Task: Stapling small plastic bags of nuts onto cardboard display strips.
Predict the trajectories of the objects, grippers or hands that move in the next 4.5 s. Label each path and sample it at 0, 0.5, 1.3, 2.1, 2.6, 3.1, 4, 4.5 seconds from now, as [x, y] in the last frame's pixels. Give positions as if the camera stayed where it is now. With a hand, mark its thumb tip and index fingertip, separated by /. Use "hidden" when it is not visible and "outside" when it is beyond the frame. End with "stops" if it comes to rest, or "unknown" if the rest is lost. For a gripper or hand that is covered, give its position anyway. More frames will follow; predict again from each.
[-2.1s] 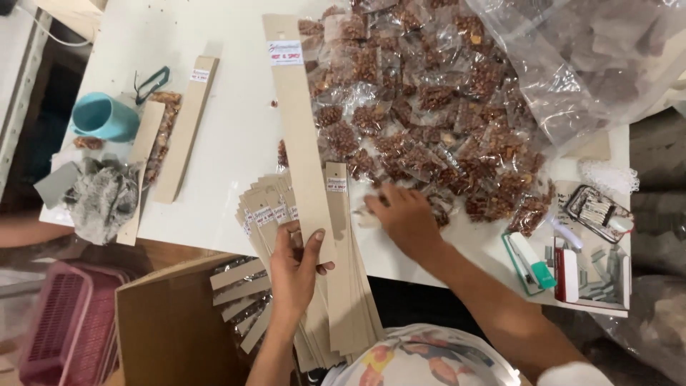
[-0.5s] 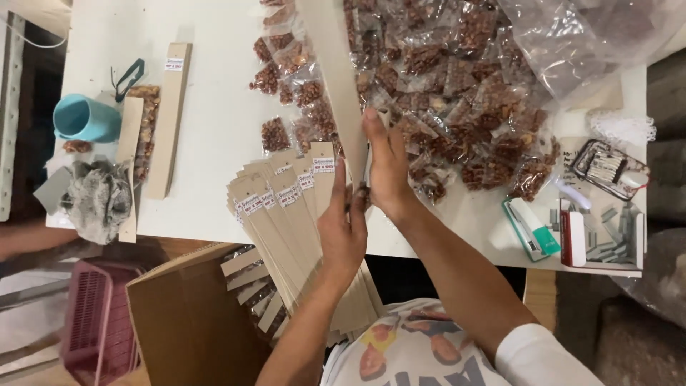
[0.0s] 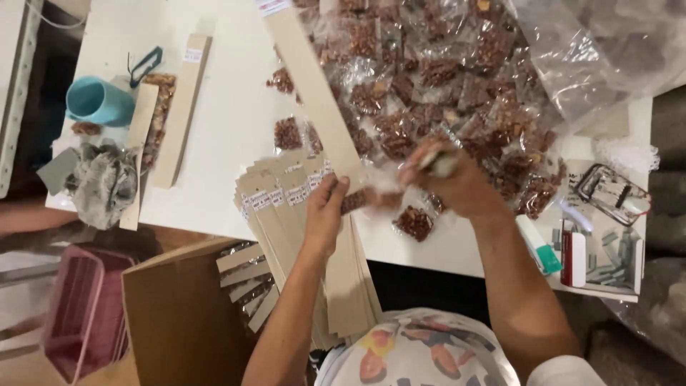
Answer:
labelled cardboard display strip: [312, 96] [337, 86] [331, 105] [342, 135] [358, 126] [388, 143] [362, 140] [335, 146]
beige stapler: [437, 163] [393, 130] [397, 170] [411, 178] [399, 172] [407, 172] [394, 151] [404, 183]
small bag of nuts: [359, 199] [371, 201] [363, 213] [381, 234] [381, 237] [380, 241] stops
small bag of nuts: [388, 195] [370, 191] [361, 204] hidden hidden hidden hidden hidden
small bag of nuts: hidden hidden [403, 193] [380, 219] hidden hidden hidden hidden
small bag of nuts: hidden hidden hidden hidden [375, 208] [392, 219] hidden hidden
left hand: [346, 177]/[348, 190] [350, 174]/[360, 190] [347, 178]/[341, 176] [364, 204]/[371, 201] [355, 173]/[367, 180] [385, 212]/[390, 222] [363, 188]/[372, 205] [349, 195]/[362, 199]
right hand: [398, 184]/[401, 174] [372, 122]/[365, 134] [382, 150]/[389, 183] [404, 191]/[408, 157] [387, 181]/[392, 180] [408, 144]/[390, 162] [371, 153]/[383, 150] [394, 202]/[400, 172]

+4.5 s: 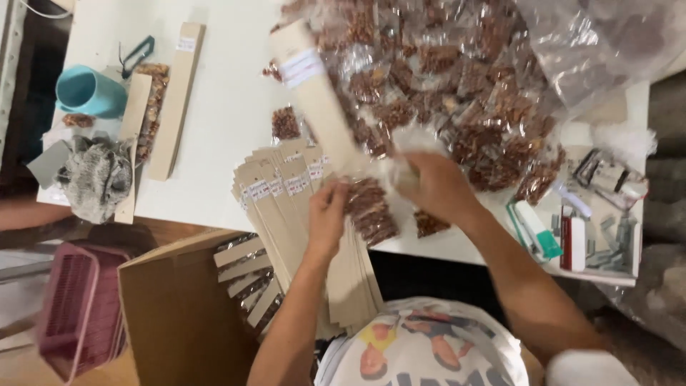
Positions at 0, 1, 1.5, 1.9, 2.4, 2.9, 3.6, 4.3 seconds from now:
labelled cardboard display strip: [333, 134] [356, 130] [349, 134] [353, 134] [361, 141] [344, 150] [347, 152] [359, 149]
beige stapler: [403, 172] [384, 135] [427, 96] [394, 120] [382, 104] [399, 80] [409, 134] [382, 118]
small bag of nuts: [379, 233] [378, 229] [386, 230] [383, 233] [388, 234] [389, 239] [387, 246] [392, 249]
small bag of nuts: hidden hidden hidden [391, 146] [372, 171] [356, 171] hidden hidden
small bag of nuts: hidden hidden hidden hidden hidden [370, 87] [370, 156] [367, 160]
left hand: [348, 183]/[361, 188] [352, 168]/[363, 165] [360, 165]/[366, 161] [336, 139]/[351, 140] [357, 161]/[365, 176] [338, 148]/[330, 148] [349, 144]/[354, 141] [353, 139]/[369, 149]
right hand: [393, 190]/[398, 160] [384, 91]/[367, 108] [437, 98]/[445, 91] [380, 132]/[381, 133] [366, 83]/[361, 90] [381, 89]/[395, 76] [385, 155]/[394, 149] [364, 128]/[376, 124]

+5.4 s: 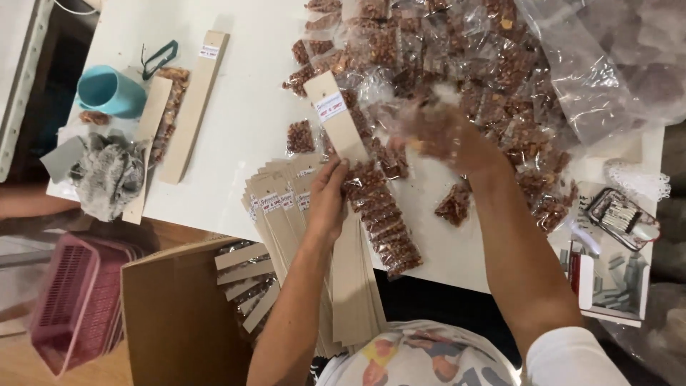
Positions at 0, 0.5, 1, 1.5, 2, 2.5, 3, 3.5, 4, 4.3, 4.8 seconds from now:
labelled cardboard display strip: [361, 177] [377, 179] [368, 189] [379, 188] [389, 199] [69, 371] [218, 280] hidden hidden hidden hidden
beige stapler: [442, 99] [389, 113] [440, 97] [387, 123] [390, 140] [451, 192] [471, 184] [504, 49] outside [488, 6] [445, 91]
small bag of nuts: [404, 264] [410, 267] [411, 281] [412, 284] [408, 284] hidden hidden hidden hidden hidden hidden
small bag of nuts: [420, 131] [377, 173] [364, 181] hidden hidden hidden hidden hidden hidden hidden hidden
small bag of nuts: hidden hidden [425, 101] [372, 168] [384, 194] [83, 369] hidden hidden hidden hidden hidden
left hand: [349, 160]/[350, 151] [360, 154]/[369, 187] [351, 161]/[344, 157] [358, 147]/[366, 145] [377, 186]/[385, 172] outside/[43, 362] [166, 306]/[196, 292] [375, 203]/[354, 169] [387, 195]/[362, 154] [389, 196]/[366, 157] [379, 221]/[359, 185]
right hand: [392, 110]/[398, 116] [349, 109]/[361, 112] [424, 131]/[431, 113] [373, 140]/[383, 131] [404, 93]/[382, 128] [440, 200]/[422, 156] [447, 145]/[447, 160] [506, 58]/[506, 38] outside [467, 18]/[498, 26] [441, 112]/[428, 70]

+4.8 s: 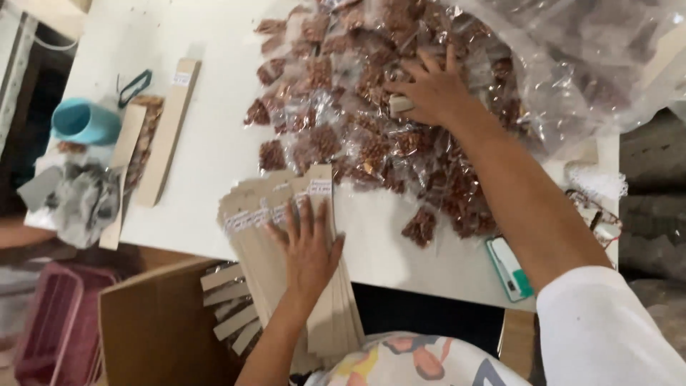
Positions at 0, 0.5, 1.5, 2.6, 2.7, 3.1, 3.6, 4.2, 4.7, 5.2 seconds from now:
labelled cardboard display strip: [325, 263] [325, 263] [304, 139] [258, 131] [259, 128] [296, 123] [312, 122] [290, 135] [320, 123] [341, 127]
beige stapler: [401, 104] [366, 210] [367, 213] [353, 162] [361, 161] [343, 181] [352, 158] [404, 188] [354, 182] [353, 176]
small bag of nuts: hidden hidden [335, 255] [316, 232] [314, 232] hidden hidden hidden hidden hidden
small bag of nuts: hidden hidden hidden hidden [356, 177] [331, 223] [336, 220] [330, 228] hidden hidden
left hand: [343, 232]/[321, 198] [335, 330]/[307, 300] [323, 230]/[331, 217] [301, 219]/[305, 232] [299, 215]/[308, 216] [306, 192]/[332, 207] [329, 201]/[332, 217] [313, 208]/[310, 203] [329, 203]/[338, 194] [342, 217]/[351, 231]
right hand: [399, 124]/[384, 85] [385, 193]/[378, 197] [339, 226]/[340, 202] [363, 173]/[366, 163] [366, 175]/[369, 149] [327, 197]/[341, 186] [331, 138]/[327, 143] [416, 188]/[412, 176] [339, 192]/[349, 185] [337, 151]/[347, 158]

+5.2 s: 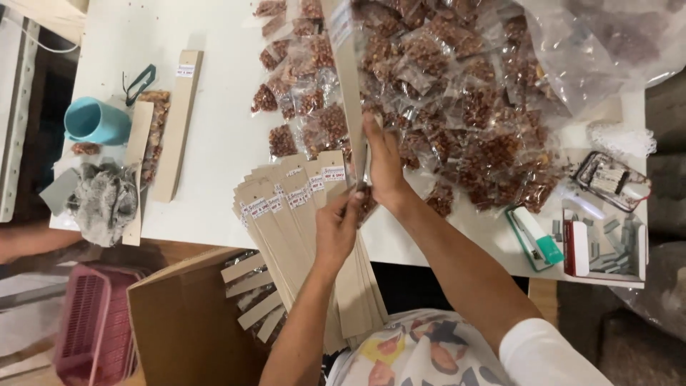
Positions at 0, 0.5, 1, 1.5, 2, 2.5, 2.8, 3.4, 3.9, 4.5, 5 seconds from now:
labelled cardboard display strip: [352, 102] [301, 122] [295, 125] [313, 122] [325, 113] [329, 118] [322, 116] [351, 119] [341, 138] [363, 133] [360, 136]
beige stapler: [368, 150] [387, 148] [388, 157] [382, 169] [362, 132] [382, 128] [420, 115] [375, 129] [429, 111] [388, 121] [395, 165]
small bag of nuts: [366, 200] [350, 198] [349, 199] [353, 204] hidden hidden hidden hidden hidden hidden hidden
small bag of nuts: hidden hidden hidden [382, 183] [361, 193] [370, 199] [359, 195] hidden hidden hidden hidden
small bag of nuts: hidden hidden hidden hidden hidden hidden [374, 161] [371, 186] [366, 193] hidden hidden
small bag of nuts: hidden hidden hidden hidden hidden hidden hidden hidden hidden [376, 184] [404, 205]
left hand: [360, 191]/[369, 206] [330, 182]/[325, 179] [326, 184]/[320, 179] [332, 185]/[326, 181] [340, 182]/[351, 177] [350, 184]/[357, 183] [335, 169]/[334, 165] [356, 175]/[365, 192] [342, 168]/[340, 166] [361, 169]/[372, 182] [365, 185]/[375, 188]
right hand: [350, 124]/[359, 133] [393, 143]/[376, 129] [395, 163]/[382, 138] [374, 191]/[372, 183] [338, 118]/[343, 129] [367, 137]/[380, 113] [379, 140]/[384, 130] [368, 103]/[357, 117] [432, 123]/[434, 99] [358, 99]/[369, 110] [377, 203]/[393, 147]

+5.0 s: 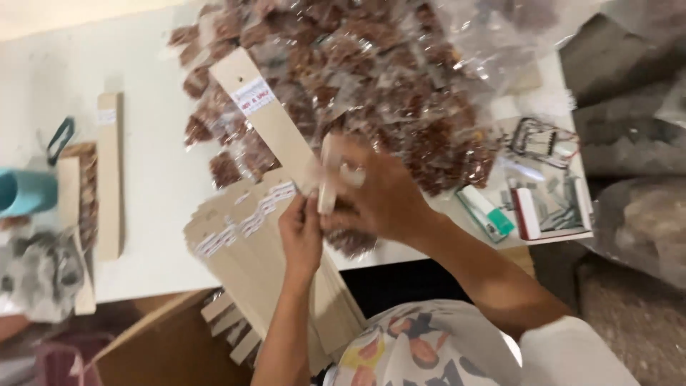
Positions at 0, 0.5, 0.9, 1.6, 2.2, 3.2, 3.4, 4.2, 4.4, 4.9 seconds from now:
labelled cardboard display strip: [292, 152] [364, 161] [319, 165] [300, 167] [291, 169] [319, 168] [324, 170] [303, 160] [311, 166] [292, 174]
beige stapler: [328, 177] [412, 154] [352, 143] [327, 135] [313, 154] [324, 175] [340, 154] [338, 136] [320, 152] [400, 63]
small bag of nuts: [350, 212] [383, 229] [354, 222] [339, 223] [325, 212] [344, 224] [345, 215] hidden hidden hidden
left hand: [308, 200]/[319, 201] [368, 211]/[376, 224] [330, 206]/[337, 218] [319, 205]/[330, 217] [302, 198]/[313, 217] [330, 208]/[339, 201] [327, 204]/[335, 202] [302, 185]/[316, 203] [317, 192]/[328, 202] [288, 184]/[293, 174]
right hand: [313, 222]/[312, 163] [518, 166]/[519, 157] [556, 208]/[559, 187] [326, 194]/[325, 195] [335, 99]/[333, 105] [293, 144]/[305, 158] [307, 147]/[329, 167] [318, 131]/[317, 147] [308, 118]/[292, 137] [394, 76]/[411, 67]

